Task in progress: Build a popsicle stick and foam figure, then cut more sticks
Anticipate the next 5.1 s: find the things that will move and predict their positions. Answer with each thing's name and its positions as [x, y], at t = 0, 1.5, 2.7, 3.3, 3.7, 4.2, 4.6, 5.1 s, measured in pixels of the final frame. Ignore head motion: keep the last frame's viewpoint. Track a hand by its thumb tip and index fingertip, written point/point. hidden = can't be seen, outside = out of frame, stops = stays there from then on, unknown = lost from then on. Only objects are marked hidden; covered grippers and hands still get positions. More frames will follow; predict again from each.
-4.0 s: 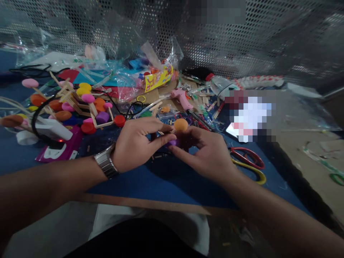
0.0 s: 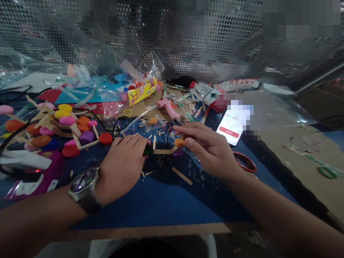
right hand: [181, 139]/[171, 127] [177, 132]/[170, 127] [174, 134]/[170, 135] [173, 139]/[170, 135] [177, 137]/[170, 136] [170, 152]/[167, 138] stops

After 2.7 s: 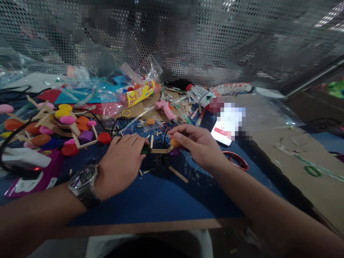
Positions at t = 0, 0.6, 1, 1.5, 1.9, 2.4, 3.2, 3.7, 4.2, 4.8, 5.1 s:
right hand: [170, 133]/[167, 135] [169, 138]/[167, 135] [173, 136]/[167, 135] [166, 151]/[164, 138] [166, 150]/[165, 139] [166, 150]/[163, 139] [167, 149]/[164, 141] [164, 149]/[161, 139] [165, 148]/[163, 143] [169, 151]/[163, 136] [176, 143]/[163, 134]

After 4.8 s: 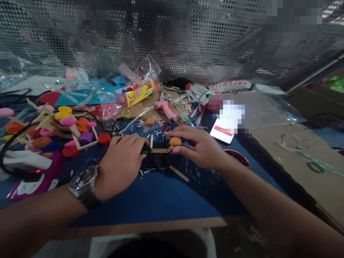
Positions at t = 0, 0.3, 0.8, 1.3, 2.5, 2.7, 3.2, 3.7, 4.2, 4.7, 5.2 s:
right hand: [169, 150]/[162, 136] [175, 142]/[163, 134] [170, 133]/[160, 137] [166, 136]/[159, 137] [167, 133]/[159, 138] [171, 128]/[160, 138] [171, 131]/[161, 138] [166, 134]/[159, 138] [173, 135]/[161, 137] [167, 151]/[163, 141] [167, 151]/[162, 139]

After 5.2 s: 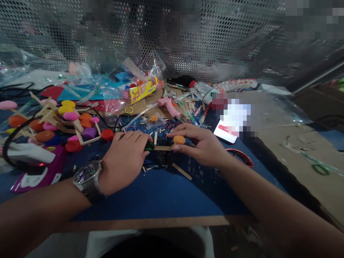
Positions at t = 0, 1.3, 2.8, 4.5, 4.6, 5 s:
popsicle stick frame with green and purple wheels: [163, 148] [163, 148] [164, 149] hidden hidden [176, 169]
orange foam ball: [179, 140] [177, 140] [179, 140] hidden hidden [195, 152]
right hand: [171, 148]/[166, 136] [178, 130]/[165, 125] [203, 126]/[173, 129] unknown

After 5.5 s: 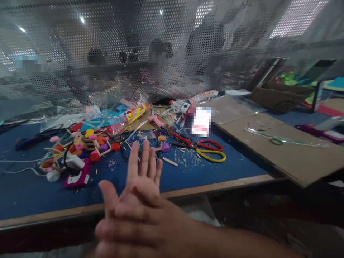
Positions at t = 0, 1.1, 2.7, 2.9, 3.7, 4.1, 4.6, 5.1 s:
right hand: outside/[100, 227] outside/[111, 232] outside outside/[107, 232] outside/[107, 218] outside/[100, 242] [137, 248]/[117, 191] [149, 212]/[149, 183]

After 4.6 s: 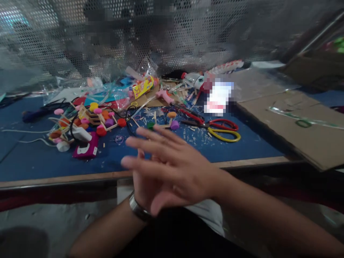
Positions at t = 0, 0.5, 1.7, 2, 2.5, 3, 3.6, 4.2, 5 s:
popsicle stick frame with green and purple wheels: [163, 125] [163, 125] [163, 125] [163, 125] [165, 124] [147, 110] [146, 101] [145, 110] [145, 112]
orange foam ball: [171, 115] [171, 115] [171, 115] [171, 115] [173, 111] [161, 106] [150, 101] [139, 95] [141, 97]
orange foam ball: hidden [157, 167] [171, 159] [194, 152] [209, 150] [191, 132] [158, 111] [158, 110] [158, 113]
left hand: [140, 151]/[155, 134] [131, 141]/[158, 126] [124, 127]/[149, 123] [148, 130]/[145, 115] [157, 128]/[154, 125] [147, 115]/[144, 112] [145, 116]/[146, 104] [156, 129]/[153, 111] [159, 130]/[155, 113]
right hand: [146, 211]/[125, 161] [157, 182]/[156, 157] [170, 164]/[164, 151] [191, 157]/[186, 138] [205, 155]/[201, 141] [186, 137]/[181, 130] [155, 116]/[158, 109] [156, 113]/[162, 109] [156, 114]/[163, 114]

